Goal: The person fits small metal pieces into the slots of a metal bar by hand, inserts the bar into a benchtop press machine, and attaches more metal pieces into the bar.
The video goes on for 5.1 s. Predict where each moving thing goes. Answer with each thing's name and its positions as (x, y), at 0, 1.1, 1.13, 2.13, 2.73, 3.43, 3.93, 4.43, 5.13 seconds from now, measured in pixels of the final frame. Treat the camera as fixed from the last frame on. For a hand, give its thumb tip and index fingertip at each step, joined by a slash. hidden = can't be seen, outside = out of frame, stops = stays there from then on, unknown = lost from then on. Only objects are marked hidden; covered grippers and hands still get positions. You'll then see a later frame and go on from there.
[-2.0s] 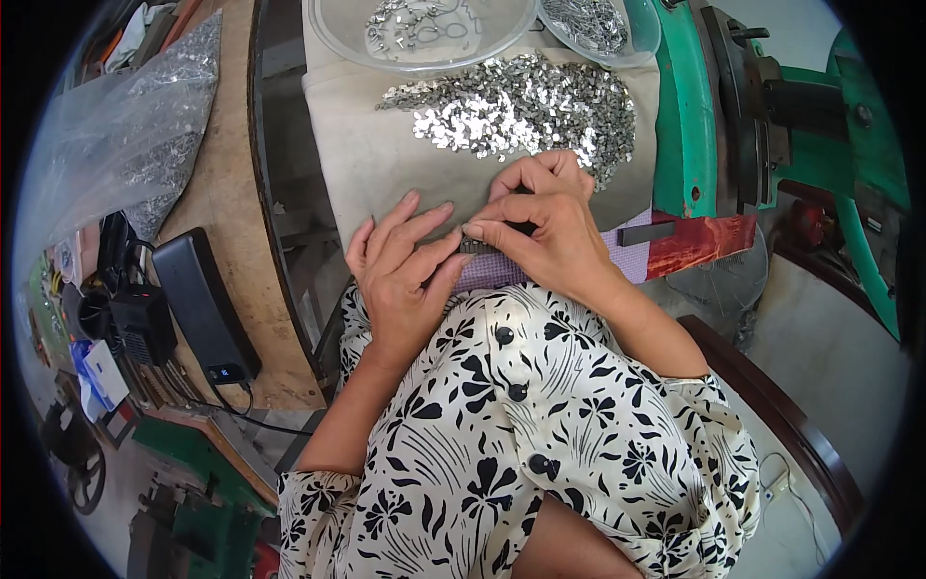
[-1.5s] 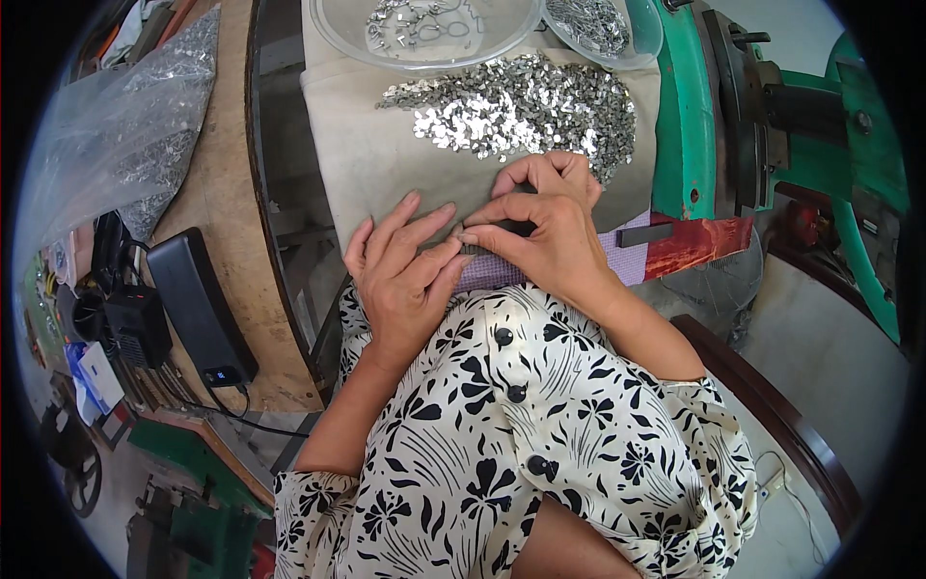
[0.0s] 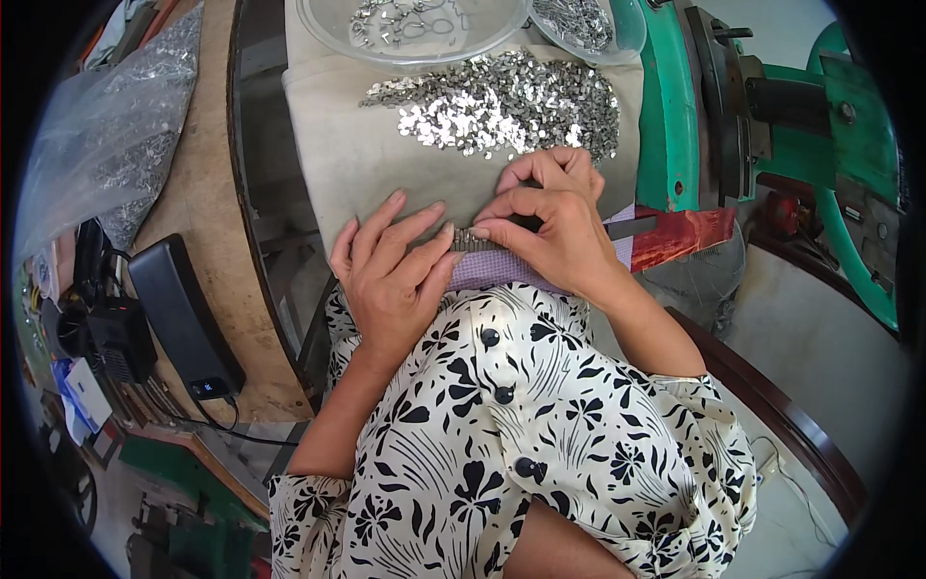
right hand: (484, 237)/(488, 220) (515, 239)/(522, 223) (514, 239)/(520, 223) (536, 237)/(533, 225) (527, 231)/(536, 222) (497, 232)/(495, 220) (462, 243)/(468, 222) (480, 241)/(486, 220) (497, 238)/(499, 217)

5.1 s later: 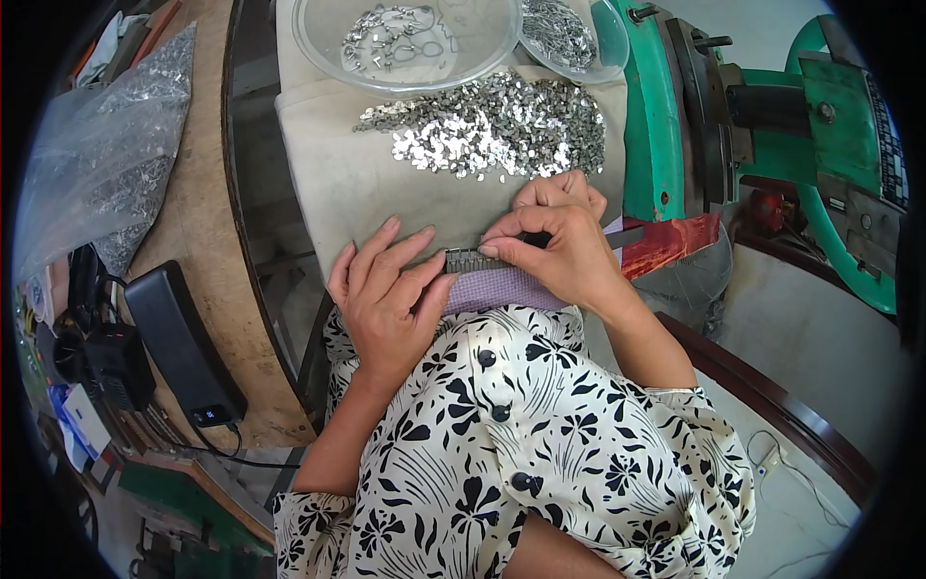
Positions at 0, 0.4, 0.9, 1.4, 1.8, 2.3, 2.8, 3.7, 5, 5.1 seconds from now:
right hand: (490, 257)/(492, 237) (543, 242)/(547, 234) (527, 255)/(530, 243) (525, 255)/(531, 241) (531, 256)/(537, 239) (549, 249)/(557, 241) (590, 65)/(598, 58) (489, 259)/(487, 248) (553, 253)/(550, 241) (547, 256)/(546, 240)

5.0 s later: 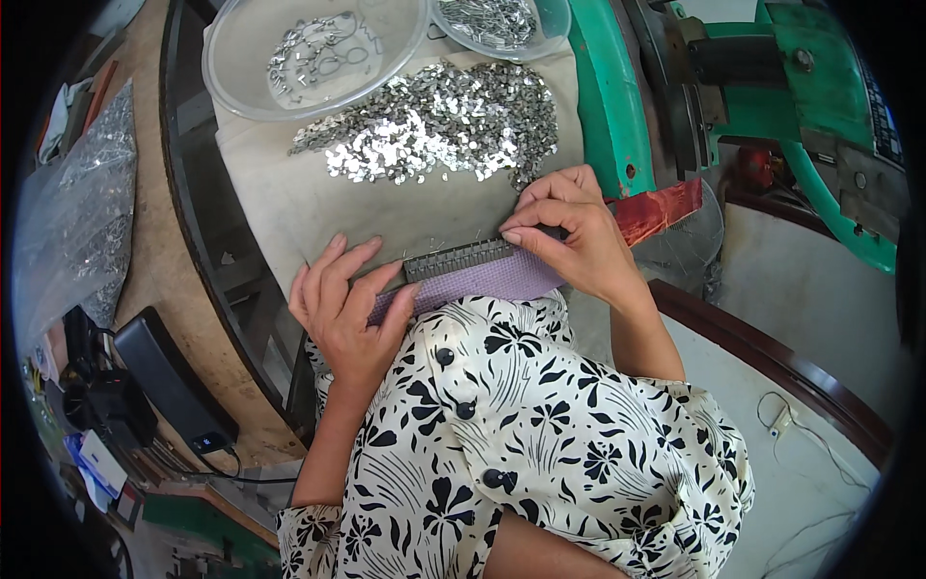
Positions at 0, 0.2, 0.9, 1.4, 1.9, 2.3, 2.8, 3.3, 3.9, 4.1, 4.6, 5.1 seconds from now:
slotted metal bar: (450, 259) (450, 259) (449, 262) (450, 260) (450, 270) (445, 274) (447, 274) (437, 279) (449, 274) (446, 275) stops
flat dark metal strip: (599, 215) (599, 215) (599, 215) (599, 215) (599, 215) (599, 215) (599, 215) (599, 215) (586, 221) (580, 222) (585, 218) (586, 236)
left hand: (406, 292)/(392, 272) (405, 293)/(390, 273) (407, 292)/(391, 273) (408, 290)/(393, 272) (402, 299)/(390, 282) (403, 303)/(391, 285) (410, 300)/(394, 284) (412, 299)/(396, 286) (404, 302)/(394, 289) (400, 303)/(390, 291) (395, 303)/(384, 287) (398, 301)/(386, 284)
right hand: (514, 241)/(510, 229) (508, 245)/(505, 229) (485, 249)/(484, 234) (503, 241)/(498, 229) (518, 263)/(511, 247) (488, 247)/(488, 229) (474, 255)/(478, 244) (454, 272)/(454, 257) (579, 240)/(590, 219) (575, 234)/(593, 203) (583, 236)/(598, 207) (580, 250)/(592, 227)

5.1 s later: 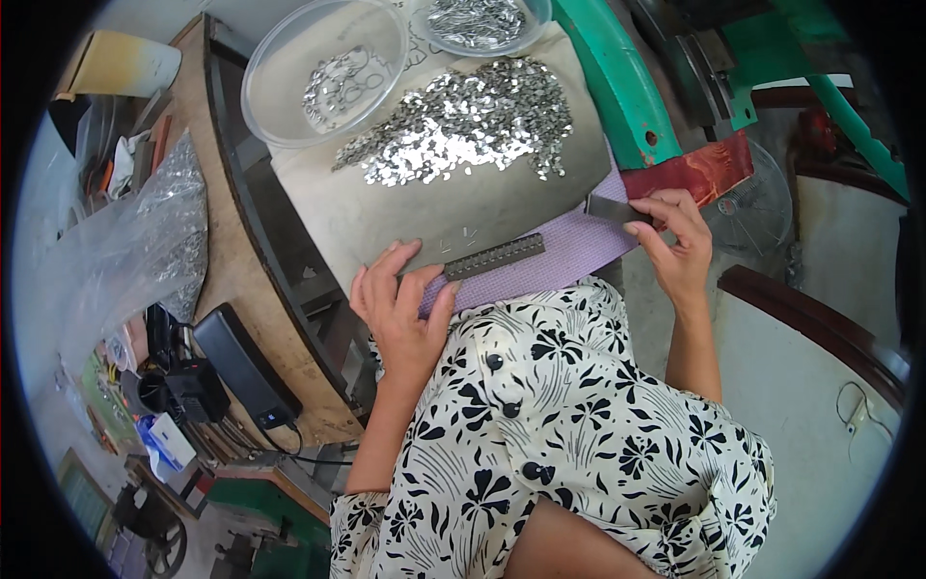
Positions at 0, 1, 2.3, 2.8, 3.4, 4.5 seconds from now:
slotted metal bar: (488, 259) (490, 263) (493, 271) (461, 217) (483, 246) (494, 254)
flat dark metal strip: (619, 211) (493, 253) (500, 259) (465, 207) (488, 238) (497, 247)
left hand: (449, 290)/(435, 275) (452, 280)/(437, 282) (449, 298)/(440, 270) (421, 249)/(413, 222) (438, 275)/(429, 251) (457, 287)/(444, 267)
right hand: (623, 228)/(631, 203) (544, 259)/(543, 224) (550, 266)/(544, 238) (521, 214)/(515, 188) (539, 238)/(533, 211) (547, 249)/(539, 224)

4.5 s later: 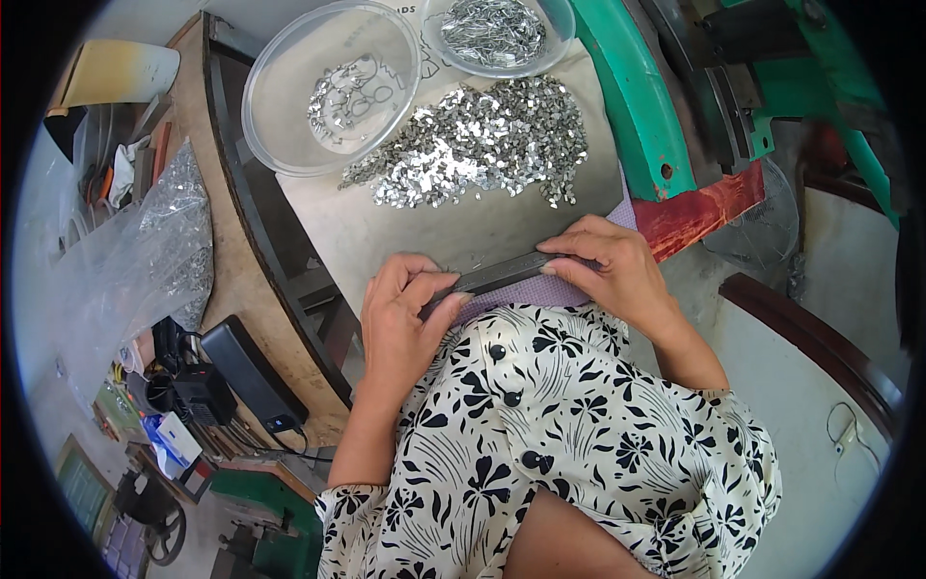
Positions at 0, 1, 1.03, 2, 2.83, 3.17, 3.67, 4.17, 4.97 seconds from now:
flat dark metal strip: (502, 269) (489, 273) (489, 274) (555, 303) (519, 294) stops
left hand: (461, 305)/(449, 285) (453, 285)/(441, 283) (452, 285)/(442, 283) (452, 302)/(456, 280) (446, 305)/(446, 291) (449, 305)/(445, 291) (446, 303)/(443, 290) (446, 304)/(443, 289) (435, 301)/(430, 288)
right hand: (551, 273)/(545, 247) (526, 288)/(519, 264) (525, 286)/(519, 263) (550, 313)/(544, 291) (548, 287)/(542, 269) (546, 282)/(535, 268) (563, 289)/(559, 277) (544, 280)/(531, 266) (548, 304)/(546, 280)

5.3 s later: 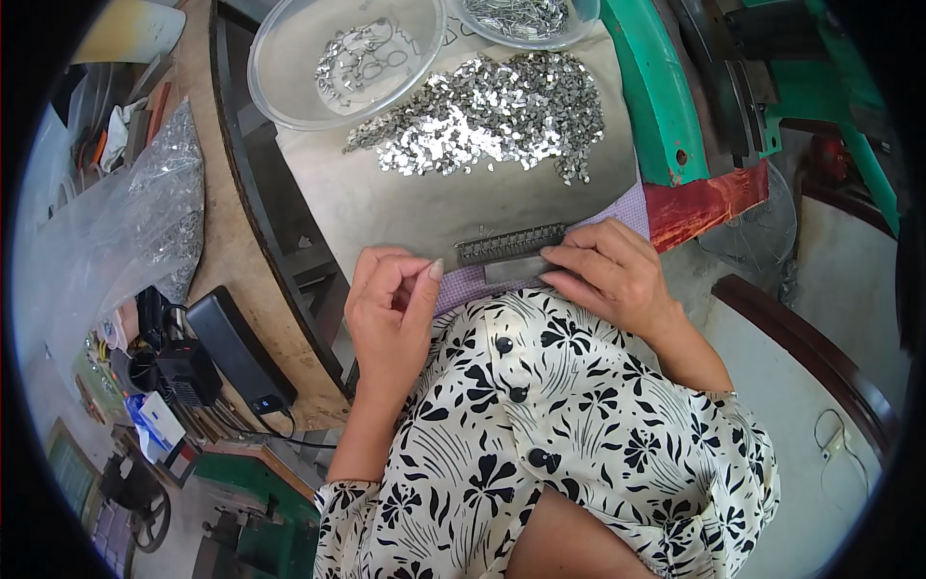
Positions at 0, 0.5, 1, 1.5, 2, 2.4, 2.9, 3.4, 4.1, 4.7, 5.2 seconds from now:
slotted metal bar: (505, 243) (491, 245) (503, 255) (519, 251) (748, 123) (736, 169) (722, 110) (728, 116) (707, 125) (695, 94) (686, 79)
flat dark metal strip: (521, 268) (494, 253) (507, 250) (524, 247) (769, 148) (748, 197) (732, 135) (735, 131) (714, 125) (703, 94) (694, 78)
left hand: (435, 268)/(427, 270) (458, 260)/(441, 267) (461, 277)/(445, 265) (464, 269)/(469, 245) (718, 88)/(724, 81) (726, 133)/(723, 126) (690, 145)/(725, 117) (686, 159)/(733, 132) (683, 177)/(688, 52) (686, 119)/(678, 16) (685, 104)/(673, 5)
right hand: (550, 279)/(554, 255) (526, 265)/(524, 239) (560, 259)/(563, 227) (564, 262)/(573, 241) (757, 183)/(776, 177) (734, 221)/(752, 214) (733, 170)/(740, 159) (736, 114)/(728, 106) unknown

